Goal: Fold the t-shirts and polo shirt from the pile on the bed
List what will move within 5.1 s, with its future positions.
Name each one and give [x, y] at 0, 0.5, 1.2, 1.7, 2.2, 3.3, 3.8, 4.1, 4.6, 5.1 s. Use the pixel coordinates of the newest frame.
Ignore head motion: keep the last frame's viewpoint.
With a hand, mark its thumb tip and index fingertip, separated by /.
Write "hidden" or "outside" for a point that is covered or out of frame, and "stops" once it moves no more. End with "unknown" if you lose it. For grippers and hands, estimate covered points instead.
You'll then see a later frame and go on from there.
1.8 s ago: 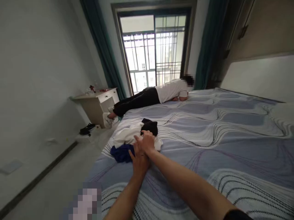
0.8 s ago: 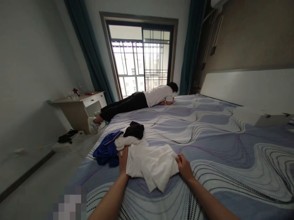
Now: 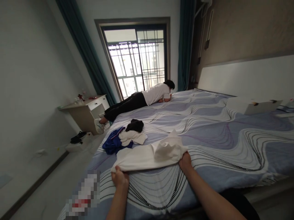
white t-shirt with small chest logo: [152, 155] [144, 165] [149, 173] [168, 187] [161, 179] [168, 178] [169, 176] [178, 174] [184, 175] [188, 186]
left hand: [118, 165]/[119, 160] [156, 164]/[157, 160] [150, 185]/[150, 186] [180, 177]/[180, 181] [148, 161]/[142, 157] [142, 158]/[141, 159] [163, 161]/[165, 161] [168, 163]/[168, 164] [163, 180]/[160, 178] [172, 201]/[168, 184]
right hand: [179, 149]/[176, 148] [173, 155]/[174, 158] [180, 155]/[178, 156] [164, 156]/[161, 155] [173, 170]/[177, 162] [181, 133]/[180, 136] [173, 154]/[169, 162] unknown

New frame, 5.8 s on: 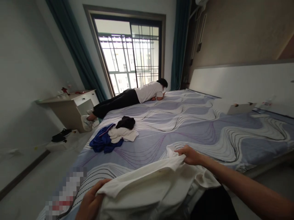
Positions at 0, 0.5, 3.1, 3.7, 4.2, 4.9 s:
white t-shirt with small chest logo: [156, 189] [154, 178] [152, 170] [152, 173] [144, 176] [150, 169]
left hand: [112, 188]/[112, 188] [107, 152]/[110, 153] unknown
right hand: [177, 159]/[181, 161] [199, 141]/[196, 144] [196, 181]/[190, 179] [196, 184]/[189, 168] [157, 157]/[159, 147] [157, 152]/[160, 143]

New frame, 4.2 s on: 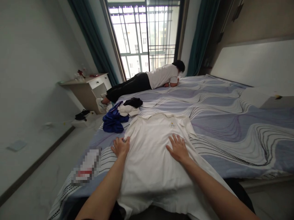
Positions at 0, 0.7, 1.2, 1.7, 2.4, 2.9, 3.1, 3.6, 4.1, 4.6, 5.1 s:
white t-shirt with small chest logo: [153, 162] [159, 156] [155, 147] [154, 140] [160, 142] [162, 145] [162, 144] [163, 144] [156, 142] [156, 142] [155, 146]
left hand: [128, 136]/[123, 137] [151, 134]/[151, 129] [150, 123]/[149, 119] [141, 113]/[139, 114] [153, 132]/[153, 126] [153, 133]/[152, 127] [153, 133]/[152, 127] [153, 133]/[152, 127] [143, 117]/[146, 114] [125, 116]/[129, 114] [119, 125]/[117, 127]
right hand: [167, 146]/[170, 136] [167, 141]/[171, 132] [165, 123]/[166, 118] [169, 111]/[171, 109] [173, 116]/[175, 112] [191, 116]/[193, 119] [191, 118]/[195, 121] [194, 113]/[195, 110] [171, 130]/[172, 123] stops

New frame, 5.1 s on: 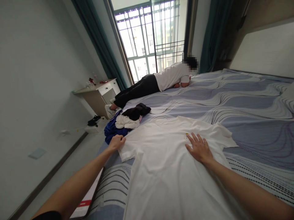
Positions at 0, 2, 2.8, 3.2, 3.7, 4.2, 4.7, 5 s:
white t-shirt with small chest logo: [168, 168] [180, 192] [180, 166] [182, 168] [184, 171] [181, 171] [184, 175] [185, 178]
left hand: [124, 138]/[123, 140] [155, 199]/[155, 184] [171, 151]/[171, 142] unknown
right hand: [187, 144]/[188, 135] [209, 211]/[204, 186] [219, 132]/[226, 131] unknown

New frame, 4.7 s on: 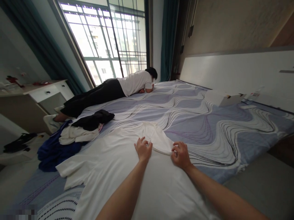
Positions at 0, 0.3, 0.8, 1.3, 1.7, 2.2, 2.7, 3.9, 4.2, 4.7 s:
white t-shirt with small chest logo: [147, 176] [148, 179] [141, 173] [131, 180] [128, 187] [135, 191] [135, 191] [132, 195] [131, 192] [130, 189]
left hand: [149, 143]/[150, 144] [149, 149]/[149, 150] [152, 151]/[152, 141] [101, 161]/[96, 156] [73, 171]/[64, 177] [94, 190]/[98, 170] [80, 199]/[88, 179] [78, 191]/[82, 187] stops
right hand: [174, 153]/[172, 152] [173, 151]/[169, 147] [150, 137]/[154, 130] [148, 132]/[150, 127] [156, 148]/[155, 140] [156, 148]/[155, 139] [155, 147]/[154, 140] [114, 151]/[118, 148] [108, 146]/[114, 144] [101, 139]/[106, 136]

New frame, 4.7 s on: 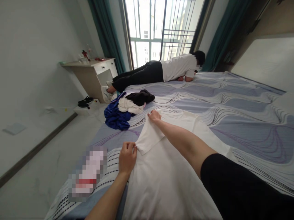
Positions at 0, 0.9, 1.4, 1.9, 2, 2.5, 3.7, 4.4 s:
white t-shirt with small chest logo: [170, 165] [173, 167] [174, 168] [176, 171] [177, 172] [178, 165] [175, 159] [181, 171]
left hand: [134, 147]/[135, 146] [133, 147]/[136, 147] [134, 147]/[136, 144] [135, 148]/[136, 146] [135, 149]/[136, 147] [136, 137]/[139, 134] [145, 128]/[144, 122] [134, 148]/[134, 144]
right hand: [147, 114]/[150, 113] [168, 130]/[165, 129] [167, 135]/[167, 133] [144, 153]/[145, 151] [143, 157]/[145, 153] [170, 150]/[171, 138] [200, 130]/[201, 123] [227, 153]/[220, 144]

